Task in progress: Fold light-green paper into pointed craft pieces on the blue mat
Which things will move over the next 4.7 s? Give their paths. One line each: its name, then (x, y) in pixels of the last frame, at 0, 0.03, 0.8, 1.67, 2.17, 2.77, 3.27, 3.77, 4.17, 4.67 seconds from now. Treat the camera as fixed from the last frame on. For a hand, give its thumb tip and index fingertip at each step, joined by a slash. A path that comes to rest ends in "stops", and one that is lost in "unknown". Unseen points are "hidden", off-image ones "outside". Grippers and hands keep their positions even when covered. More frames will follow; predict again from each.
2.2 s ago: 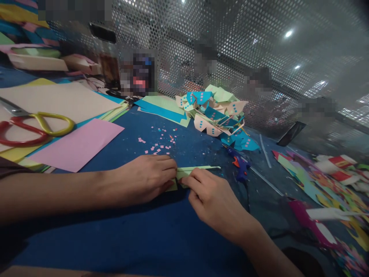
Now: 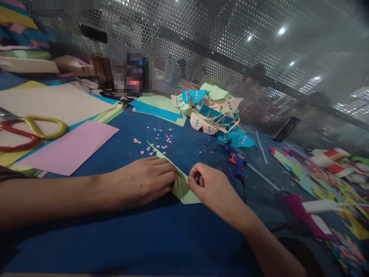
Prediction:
left hand: (173, 185)/(178, 186) (173, 185)/(178, 186) (172, 186)/(179, 185) (172, 184)/(177, 186) (172, 177)/(169, 183) (168, 174)/(166, 179) stops
right hand: (192, 178)/(193, 182) (192, 178)/(192, 182) (190, 179)/(191, 182) (189, 175)/(183, 176) (186, 176)/(183, 177) (182, 176)/(183, 176) stops

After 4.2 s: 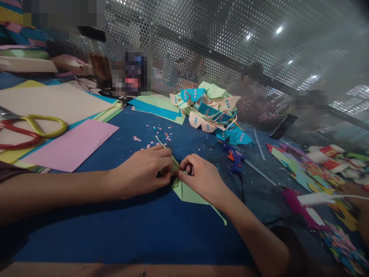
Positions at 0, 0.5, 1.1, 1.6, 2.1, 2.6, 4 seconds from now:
left hand: (168, 170)/(167, 175) (166, 171)/(168, 176) (168, 170)/(165, 176) (166, 172)/(167, 173) (165, 171)/(168, 172) (164, 171)/(169, 175) (165, 179)/(172, 182)

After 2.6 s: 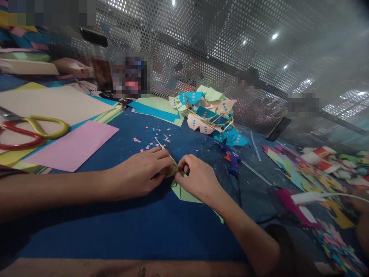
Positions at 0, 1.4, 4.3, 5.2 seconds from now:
left hand: (163, 171)/(168, 175) (164, 179)/(171, 182) unknown

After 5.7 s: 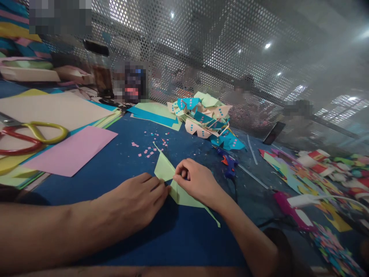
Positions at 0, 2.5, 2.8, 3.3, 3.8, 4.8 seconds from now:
light-green folded paper piece: (176, 185) (176, 183) (176, 183) (177, 182) (177, 184) (171, 175)
left hand: (154, 196)/(168, 194) (155, 197)/(167, 195) (154, 194)/(164, 195) (155, 194)/(164, 195) (162, 181)/(170, 181) (163, 165)/(163, 169)
right hand: (177, 176)/(178, 176) (179, 175)/(181, 176) (178, 175)/(181, 175) (179, 176)/(180, 176) (179, 176)/(179, 172) (187, 163)/(192, 169)

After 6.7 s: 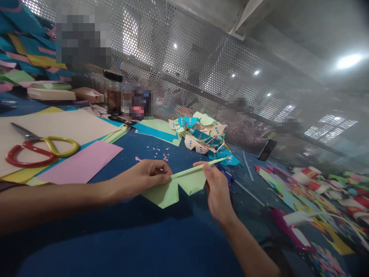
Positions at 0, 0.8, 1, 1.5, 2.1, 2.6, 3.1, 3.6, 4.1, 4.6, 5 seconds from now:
light-green folded paper piece: (176, 183) (171, 205) (167, 217) (167, 217) (164, 220) (163, 219) (167, 217) (171, 212) (170, 215) (173, 211) (172, 212)
left hand: (176, 180)/(169, 182) (178, 197)/(168, 200) (183, 195)/(173, 198) (184, 186)/(174, 193) (180, 185)/(171, 192) (178, 185)/(171, 191) (178, 183)/(170, 190) (179, 182)/(177, 187) (180, 187)/(182, 180) (186, 190)/(173, 199) (188, 192)/(173, 199)
right hand: (205, 164)/(194, 165) (190, 170)/(187, 181) (182, 175)/(183, 187) (181, 176)/(185, 185) (179, 177)/(179, 184) (180, 180)/(177, 182) (180, 184)/(174, 181) (180, 184)/(173, 178) (180, 178)/(180, 187) (183, 175)/(184, 184) (184, 175)/(186, 186)

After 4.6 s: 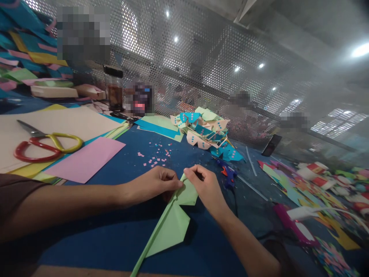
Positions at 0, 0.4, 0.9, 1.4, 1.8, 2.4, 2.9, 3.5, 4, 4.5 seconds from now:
light-green folded paper piece: (176, 205) (175, 205) (176, 204) (176, 204) (176, 204) (178, 202) (178, 201) (178, 199) (179, 188) (173, 161)
left hand: (189, 184)/(175, 193) (191, 186)/(176, 193) (190, 188)/(176, 195) (189, 189)/(176, 195) (190, 188)/(175, 195) (190, 189)/(176, 193) (188, 190)/(176, 193) (188, 190)/(177, 192) (187, 181)/(174, 186) (176, 156)/(168, 163)
right hand: (185, 170)/(187, 178) (186, 169)/(189, 181) (187, 168)/(189, 179) (188, 169)/(189, 178) (186, 170)/(188, 181) (186, 171)/(189, 181) (182, 174)/(189, 183) (183, 173)/(189, 181) (191, 165)/(190, 169) (182, 185)/(169, 176)

